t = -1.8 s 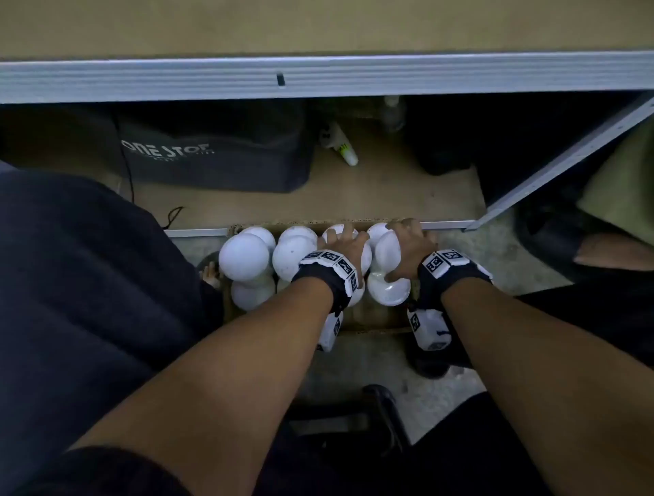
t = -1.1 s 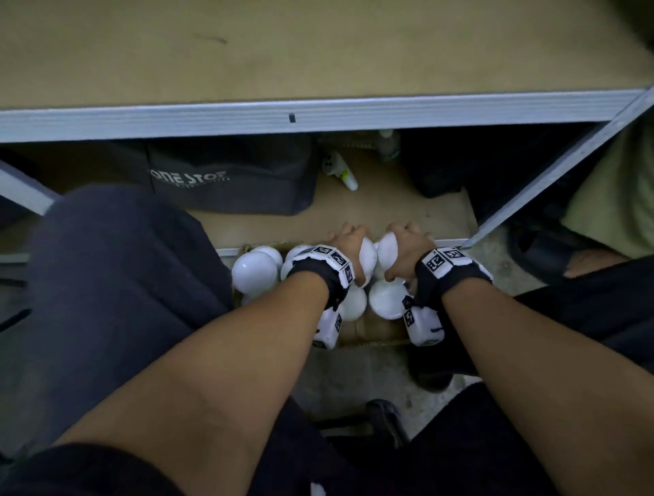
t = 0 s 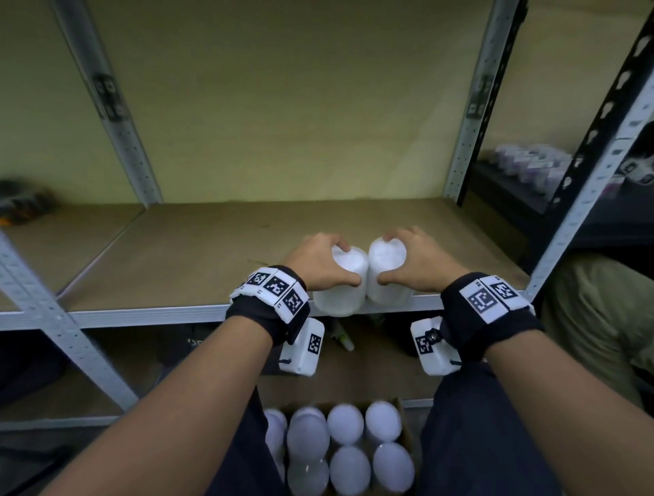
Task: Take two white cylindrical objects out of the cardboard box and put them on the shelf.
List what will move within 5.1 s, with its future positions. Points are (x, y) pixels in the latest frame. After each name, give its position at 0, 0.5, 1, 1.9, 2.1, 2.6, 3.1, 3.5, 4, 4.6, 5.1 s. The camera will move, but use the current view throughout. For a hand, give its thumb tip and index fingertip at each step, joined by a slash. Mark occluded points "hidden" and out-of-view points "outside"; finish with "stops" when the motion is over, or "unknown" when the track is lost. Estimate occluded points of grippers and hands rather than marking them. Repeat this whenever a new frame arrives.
white cylindrical container: (343, 280) (342, 267) (343, 266) (350, 242) (354, 232) (360, 206) (364, 195) (365, 193) (357, 194) stops
white cylindrical container: (386, 271) (381, 268) (383, 266) (385, 244) (384, 232) (385, 207) (384, 194) (385, 192) stops
left hand: (359, 280)/(349, 251) (354, 269)/(347, 241) (352, 262)/(347, 249) (349, 236)/(352, 231) (352, 224)/(354, 220) (357, 198)/(360, 196) (361, 185)/(363, 185) (361, 186)/(364, 183) (354, 208)/(353, 191) (310, 297)/(307, 273) (268, 407)/(268, 378)
right hand: (379, 280)/(385, 239) (370, 269)/(378, 239) (380, 263)/(383, 244) (385, 239)/(387, 229) (384, 228)/(387, 220) (386, 201)/(389, 195) (388, 187)/(390, 182) (389, 189)/(390, 180) (389, 209)/(387, 195) (340, 283)/(337, 269) (299, 388)/(296, 375)

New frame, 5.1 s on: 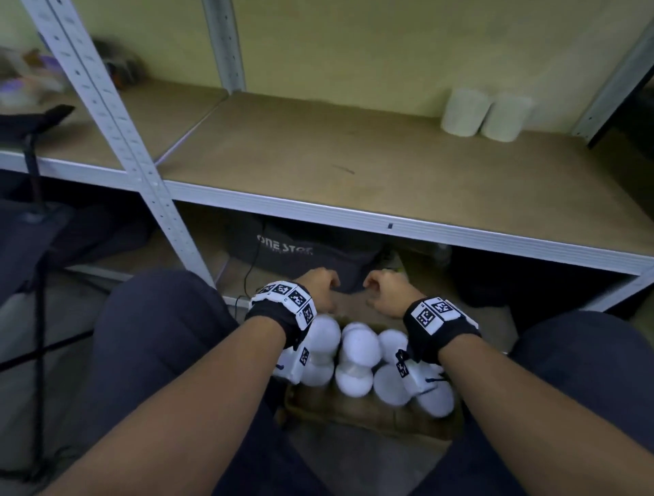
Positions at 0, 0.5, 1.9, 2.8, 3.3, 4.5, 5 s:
white cylindrical container: (321, 336) (331, 335) (350, 256) (393, 191) (394, 189) (397, 136) (399, 117)
white cylindrical container: (361, 349) (353, 346) (392, 263) (439, 194) (442, 194) (430, 140) (430, 122)
left hand: (335, 310)/(336, 285) (336, 354)/(338, 319) (364, 272)/(367, 222) (419, 186)/(407, 161) (403, 179)/(406, 169) (395, 113)/(404, 113) (397, 93)/(406, 92)
right hand: (367, 301)/(364, 289) (355, 368)/(352, 323) (395, 284)/(392, 225) (437, 193)/(446, 170) (465, 194)/(458, 186) (448, 121)/(444, 119) (445, 100)/(441, 100)

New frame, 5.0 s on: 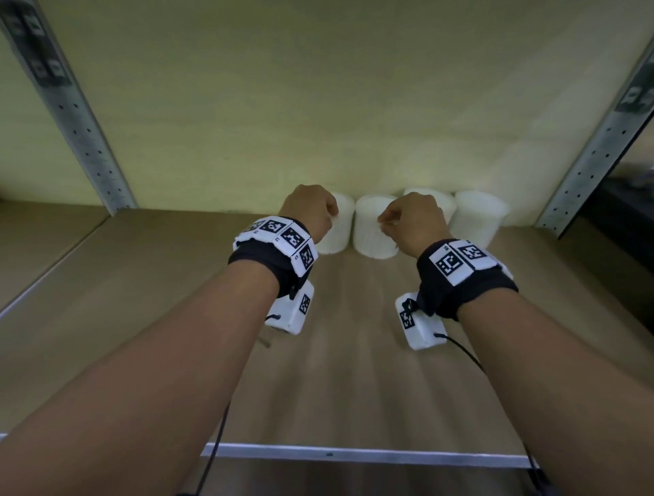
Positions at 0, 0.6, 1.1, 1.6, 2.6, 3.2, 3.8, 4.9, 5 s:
left hand: (322, 215)/(335, 210) (322, 221)/(338, 198) (308, 283)/(311, 241) (354, 460)/(352, 384) outside outside outside outside/(458, 432) outside/(439, 409)
right hand: (385, 220)/(381, 218) (385, 218)/(382, 202) (386, 297)/(389, 262) (418, 457)/(416, 399) outside outside outside outside/(525, 470) outside/(507, 444)

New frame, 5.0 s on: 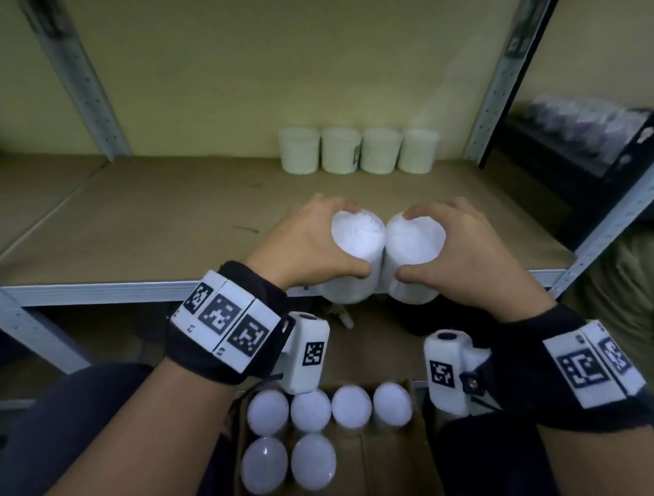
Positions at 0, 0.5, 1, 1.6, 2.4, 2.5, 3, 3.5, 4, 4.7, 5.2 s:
white cylindrical container: (354, 256) (309, 237) (305, 234) (288, 227) (232, 182) (230, 177) (228, 157) (230, 152) (223, 148) stops
white cylindrical container: (413, 256) (356, 233) (353, 232) (333, 222) (265, 171) (263, 166) (256, 151) (257, 149) (264, 149) stops
left hand: (369, 265)/(362, 207) (322, 240)/(310, 204) (306, 235)/(307, 215) (279, 220)/(287, 206) (218, 168)/(226, 161) (216, 163)/(223, 156) (216, 142)/(221, 136) (219, 140)/(223, 131) (237, 158)/(228, 137) (257, 283)/(251, 256) (270, 392)/(269, 371)
right hand: (395, 275)/(399, 219) (342, 241)/(353, 206) (362, 235)/(356, 219) (339, 222)/(335, 210) (272, 163)/(267, 160) (268, 159)/(263, 154) (260, 141)/(258, 138) (263, 141)/(258, 132) (280, 154)/(277, 136) (300, 277)/(295, 257) (305, 374)/(302, 358)

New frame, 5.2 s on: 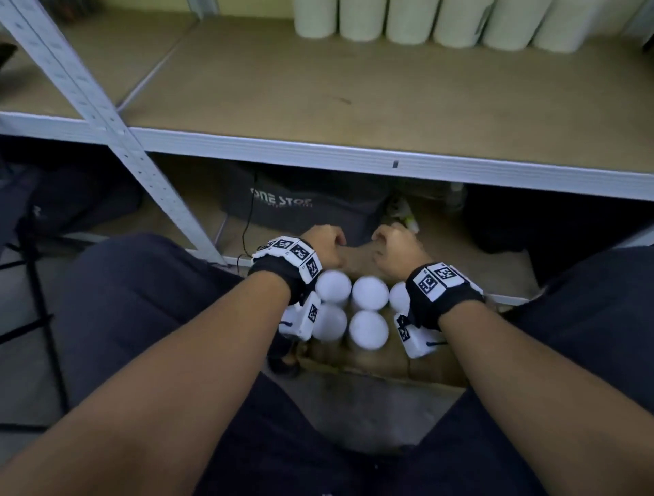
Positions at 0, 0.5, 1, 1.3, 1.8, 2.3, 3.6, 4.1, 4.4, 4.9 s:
white cylindrical container: (328, 322) (336, 322) (336, 327) (336, 325) (349, 304) (391, 227) (407, 107) (417, 106) (455, 99) (520, 65)
white cylindrical container: (368, 329) (363, 328) (360, 329) (360, 328) (377, 310) (434, 234) (465, 112) (477, 110) (513, 98) (569, 71)
left hand: (344, 263)/(342, 247) (344, 327)/(341, 300) (338, 349)/(334, 323) (336, 338)/(337, 315) (349, 319)/(351, 285) (394, 255)/(398, 192) (427, 115)/(413, 71) (423, 100)/(421, 80) (458, 91)/(461, 70) (530, 51)/(531, 34)
right hand: (375, 255)/(374, 242) (357, 325)/(364, 306) (351, 343)/(358, 309) (353, 346)/(358, 314) (372, 326)/(374, 288) (418, 257)/(427, 197) (450, 117)/(470, 74) (481, 104)/(483, 83) (517, 94)/(521, 77) (577, 65)/(582, 54)

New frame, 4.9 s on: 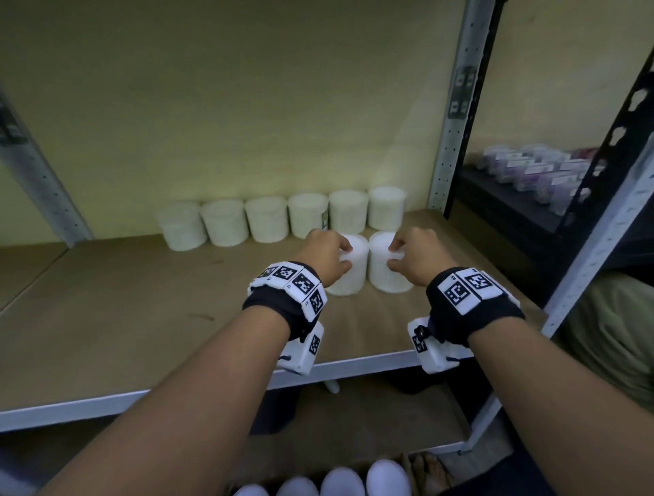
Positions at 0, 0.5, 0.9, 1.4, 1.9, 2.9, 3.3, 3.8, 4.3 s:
white cylindrical container: (350, 265) (366, 234) (366, 232) (359, 231) stops
white cylindrical container: (388, 263) (397, 231) (397, 227) (402, 227) stops
white cylindrical container: (342, 483) (342, 483) (342, 483) (342, 483) (342, 483) (351, 488) (350, 493) (354, 491) (370, 447)
white cylindrical container: (387, 479) (387, 479) (387, 479) (387, 479) (387, 479) (385, 483) (385, 486) (383, 482) (406, 441)
left hand: (350, 259)/(350, 243) (369, 227)/(364, 216) (370, 227)/(364, 212) (366, 264)/(362, 241) (370, 386)/(366, 361) outside/(362, 471) outside/(359, 468) outside/(356, 471) outside/(369, 426)
right hand: (391, 261)/(392, 249) (401, 229)/(402, 219) (398, 228)/(400, 212) (404, 265)/(407, 243) (404, 375)/(402, 362) outside/(376, 461) outside/(375, 464) outside/(381, 457) (397, 487)/(394, 418)

